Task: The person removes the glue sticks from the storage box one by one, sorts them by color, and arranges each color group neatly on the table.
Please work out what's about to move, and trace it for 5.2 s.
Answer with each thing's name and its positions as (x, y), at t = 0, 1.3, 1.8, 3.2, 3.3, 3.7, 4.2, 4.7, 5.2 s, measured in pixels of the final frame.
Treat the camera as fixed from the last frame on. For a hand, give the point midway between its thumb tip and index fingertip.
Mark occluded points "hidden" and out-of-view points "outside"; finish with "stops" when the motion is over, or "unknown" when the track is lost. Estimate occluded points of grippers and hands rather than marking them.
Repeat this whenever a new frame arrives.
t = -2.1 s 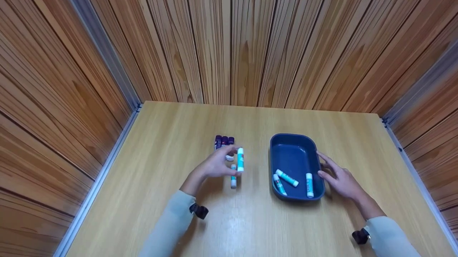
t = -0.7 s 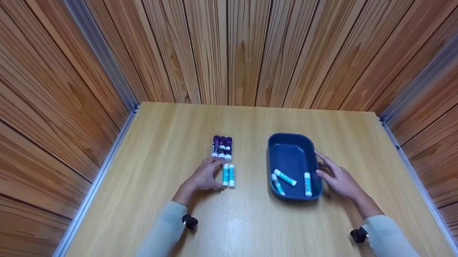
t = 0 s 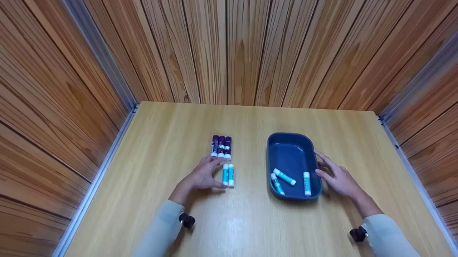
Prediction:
left hand: (231, 173) (279, 167) (301, 171) (314, 175) (314, 176) stops

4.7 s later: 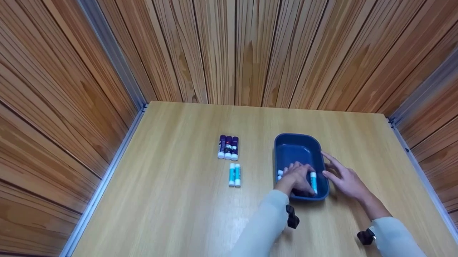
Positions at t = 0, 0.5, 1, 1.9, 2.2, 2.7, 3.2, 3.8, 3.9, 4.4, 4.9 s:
teal and white glue stick: (313, 183) (315, 181) (314, 179) (310, 158) (305, 157) (289, 154) (271, 152) (251, 154) (248, 154) (230, 154) (226, 164)
left hand: (320, 182) (320, 180) (320, 179) (316, 159) (311, 157) (294, 155) (276, 151) (256, 154) (253, 154) (235, 154) (231, 164)

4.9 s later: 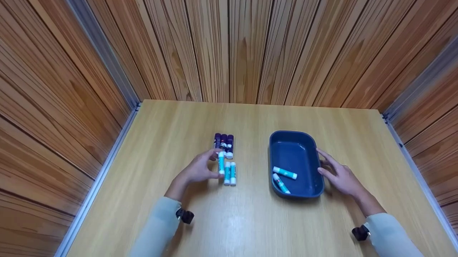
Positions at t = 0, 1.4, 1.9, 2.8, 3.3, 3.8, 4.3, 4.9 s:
teal and white glue stick: (221, 163) (221, 173) stops
teal and white glue stick: (285, 173) (285, 173) (285, 173) (285, 173) (285, 173) (285, 173) (290, 171) (296, 169)
left hand: (226, 162) (227, 171) (231, 165) (279, 168) (302, 167) (310, 170) (310, 168) (311, 166)

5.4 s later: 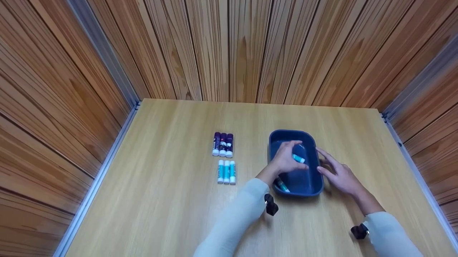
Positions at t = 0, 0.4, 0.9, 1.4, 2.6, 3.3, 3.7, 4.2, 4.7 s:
teal and white glue stick: (297, 158) (296, 155) (298, 154) (299, 152) (299, 152) (295, 148) (297, 151) (298, 150) (299, 143)
left hand: (309, 153) (305, 151) (305, 150) (303, 150) (302, 152) (300, 147) (301, 150) (301, 149) (303, 142)

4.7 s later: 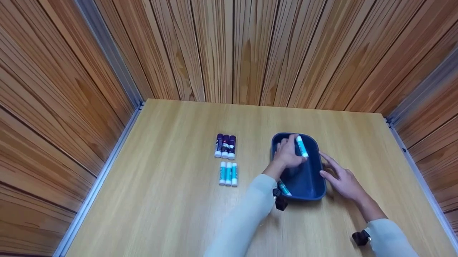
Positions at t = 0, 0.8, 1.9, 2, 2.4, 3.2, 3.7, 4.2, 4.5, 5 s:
teal and white glue stick: (302, 146) (295, 143) (247, 146) (242, 146) (224, 146) (215, 166) (216, 171) stops
left hand: (306, 146) (299, 143) (251, 147) (246, 146) (229, 146) (220, 165) (221, 170) (222, 171) (223, 170) (230, 163)

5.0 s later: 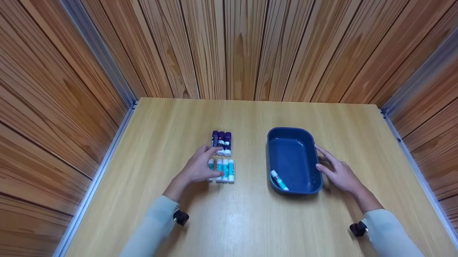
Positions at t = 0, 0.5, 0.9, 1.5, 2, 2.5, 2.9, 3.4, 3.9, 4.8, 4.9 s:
teal and white glue stick: (279, 180) (279, 180) (279, 180) (279, 180) (279, 180) (287, 176) (292, 173) (299, 169) (301, 162) stops
left hand: (226, 160) (219, 166) (227, 163) (263, 168) (296, 174) (309, 176) (311, 174) (310, 166) (308, 157) stops

